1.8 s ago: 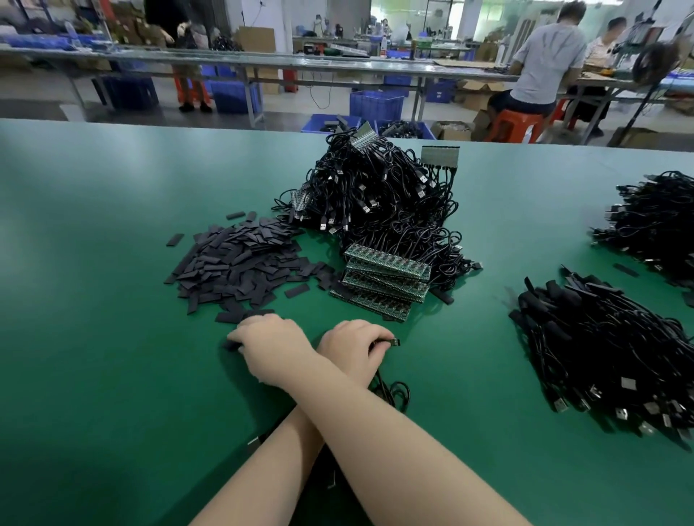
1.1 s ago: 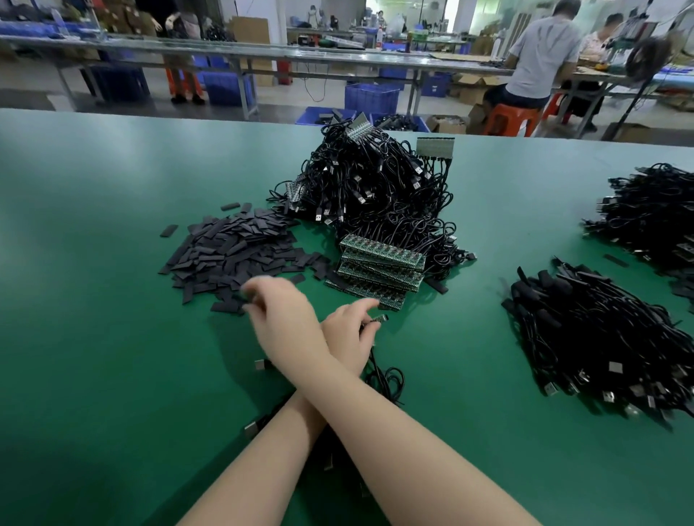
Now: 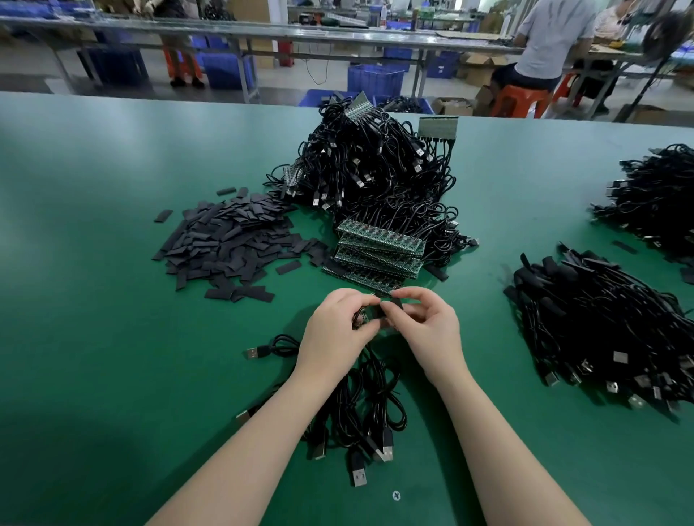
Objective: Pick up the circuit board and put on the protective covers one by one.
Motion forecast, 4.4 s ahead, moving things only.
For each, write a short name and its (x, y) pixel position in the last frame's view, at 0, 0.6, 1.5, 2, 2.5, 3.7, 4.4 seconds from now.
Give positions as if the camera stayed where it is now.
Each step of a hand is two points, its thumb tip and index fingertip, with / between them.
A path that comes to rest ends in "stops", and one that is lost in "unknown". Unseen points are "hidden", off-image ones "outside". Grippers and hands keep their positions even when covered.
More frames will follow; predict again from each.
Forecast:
black protective sleeve: (388, 307) (394, 310) (405, 300) (404, 302) (400, 304) (399, 308) (396, 309)
left hand: (380, 319)/(381, 299) (382, 317)/(384, 305) (381, 315)/(382, 298) (380, 310)/(381, 298) (379, 310)/(385, 295) (375, 315)/(373, 306) (375, 317)/(374, 313)
right hand: (382, 304)/(390, 294) (381, 315)/(384, 307) (396, 302)/(398, 300) (393, 304)/(396, 300) (390, 309)/(394, 303) (389, 308)/(390, 305) (385, 312)/(384, 309)

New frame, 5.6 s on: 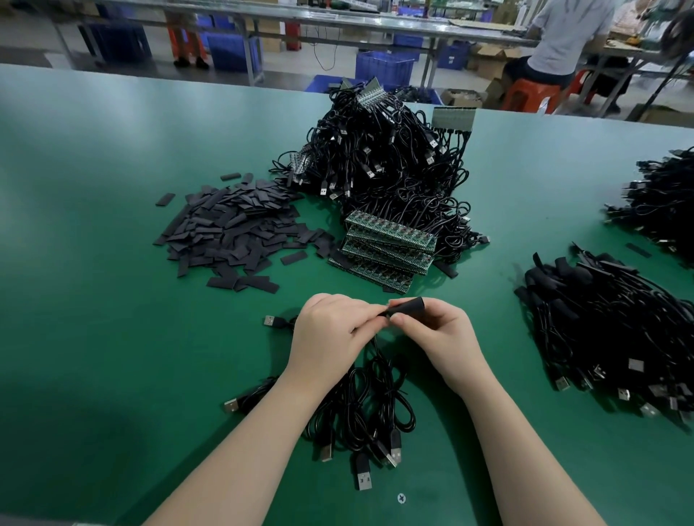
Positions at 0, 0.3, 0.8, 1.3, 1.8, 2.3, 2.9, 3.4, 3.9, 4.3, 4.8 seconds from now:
right hand: (389, 317)/(390, 311) (403, 306)/(403, 286) (403, 309)/(405, 301) (421, 289)/(394, 292) (419, 293)/(394, 296) (402, 307)/(397, 300) (396, 309)/(396, 311) (391, 308)/(389, 316) (392, 309)/(397, 289) (388, 311)/(395, 300) (386, 311)/(401, 281)

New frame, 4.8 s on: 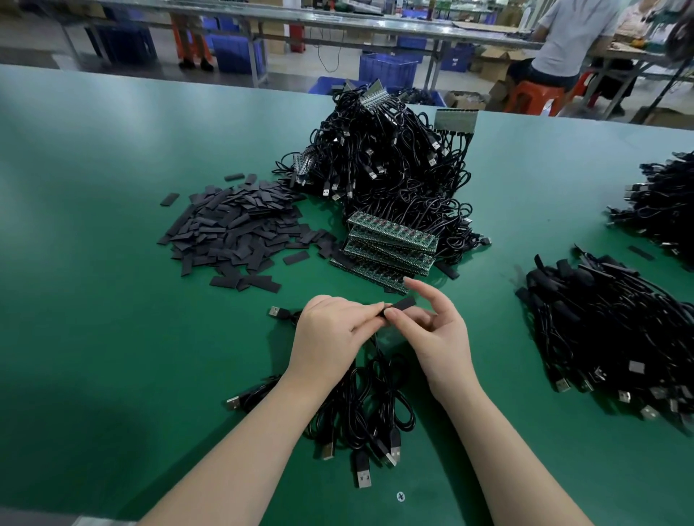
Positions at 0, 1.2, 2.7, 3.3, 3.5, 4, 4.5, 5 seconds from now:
black protective sleeve: (400, 305) (499, 287) hidden hidden hidden hidden hidden hidden
USB cable with small circuit board: (381, 314) (435, 299) hidden hidden hidden hidden hidden hidden
USB cable with small circuit board: hidden hidden (399, 389) (393, 387) (444, 342) (354, 305) (327, 333) (343, 307)
left hand: (383, 317)/(381, 306) (373, 299)/(366, 263) (350, 310)/(363, 300) (348, 310)/(362, 297) (350, 307)/(364, 295) (247, 234)/(247, 216) (299, 254)/(297, 248) (297, 255)/(299, 251)
right hand: (387, 311)/(402, 281) (479, 287)/(465, 285) (366, 320)/(369, 304) (383, 304)/(377, 290) (452, 253)/(441, 242) (394, 270)/(400, 265) (369, 314)/(379, 311) (394, 281)/(399, 287)

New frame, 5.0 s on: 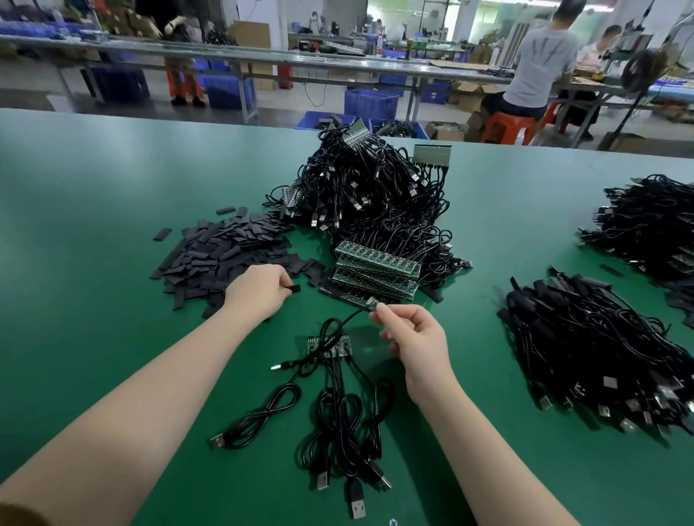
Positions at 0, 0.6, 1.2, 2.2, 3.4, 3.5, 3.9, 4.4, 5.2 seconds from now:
USB cable with small circuit board: (332, 334) (322, 349) (340, 310) (356, 337) (354, 332) (353, 334) (353, 334) (352, 335) (349, 338)
black protective sleeve: (293, 289) (381, 293) (390, 318) (379, 328) (389, 324) (391, 323) (386, 327) (384, 328) (377, 330)
left hand: (287, 285)/(289, 281) (378, 298)/(378, 301) (359, 309)/(361, 295) (372, 339)/(370, 315) (371, 335)/(366, 313) (372, 336)/(369, 323) (368, 336)/(370, 323) (370, 337)/(370, 324) (365, 342)/(363, 306)
right hand: (380, 307)/(384, 313) (376, 305)/(378, 301) (396, 306)/(400, 315) (379, 323)/(386, 327) (380, 326)/(384, 327) (382, 326)/(386, 327) (376, 329)/(380, 328) (373, 331)/(378, 328) (366, 337)/(369, 329)

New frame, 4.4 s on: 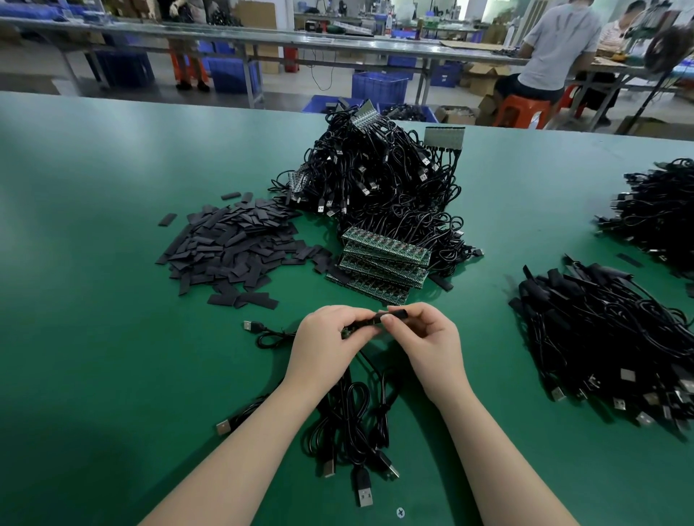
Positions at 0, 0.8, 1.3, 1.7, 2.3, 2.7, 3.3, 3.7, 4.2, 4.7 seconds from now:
USB cable with small circuit board: (360, 323) (356, 326) (361, 328) (373, 317) (375, 320) (377, 323) (371, 327) (364, 325) (358, 323) (359, 321)
black protective sleeve: (393, 316) (385, 318) (394, 316) (405, 306) (406, 312) (403, 316) (397, 320) (393, 314) (384, 310) (384, 307)
left hand: (378, 325)/(379, 312) (372, 330)/(371, 294) (378, 334)/(374, 302) (370, 324)/(369, 315) (371, 323)/(373, 320) (374, 324)/(375, 322) (374, 328)/(375, 327) (372, 324)/(375, 318) (366, 321)/(368, 318) (364, 321)/(366, 317)
right hand: (381, 319)/(387, 316) (374, 325)/(377, 317) (385, 320)/(384, 311) (395, 309)/(396, 301) (393, 319)/(393, 315) (390, 323)/(390, 318) (379, 332)/(382, 325) (384, 322)/(387, 305) (388, 319)/(396, 286) (382, 322)/(395, 282)

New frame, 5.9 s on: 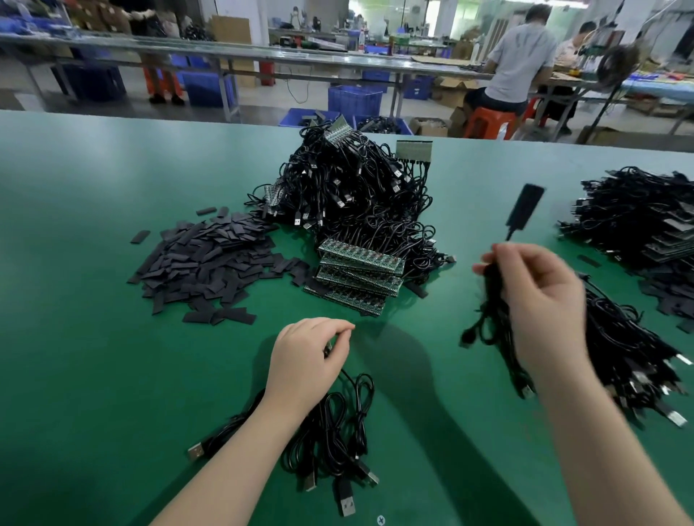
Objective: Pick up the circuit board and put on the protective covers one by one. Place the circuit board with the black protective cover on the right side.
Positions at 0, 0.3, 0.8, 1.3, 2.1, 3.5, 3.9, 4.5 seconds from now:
circuit board strip with attached USB cables: (329, 427) (329, 427) (329, 427) (329, 417) (338, 416) (334, 414) (332, 412) (329, 417)
USB cable with small circuit board: (493, 287) (618, 297) (577, 318) hidden hidden hidden hidden hidden
black protective sleeve: (525, 206) (591, 223) (549, 283) hidden hidden hidden hidden hidden
USB cable with small circuit board: (363, 396) (363, 396) (363, 396) (363, 396) (372, 394) (370, 397) (373, 395) (336, 315)
left hand: (345, 333)/(353, 326) (346, 333)/(355, 327) (346, 333)/(355, 327) (289, 298)/(307, 327) (335, 325)/(332, 309) (341, 340)/(342, 317) (341, 339)/(340, 312) (243, 275)/(246, 251)
right hand: (500, 246)/(490, 251) (598, 255)/(603, 261) (546, 283)/(554, 279) (358, 350)/(363, 328) (339, 330)/(345, 325) (343, 331)/(349, 337) (363, 317)/(365, 326) (388, 248)/(391, 243)

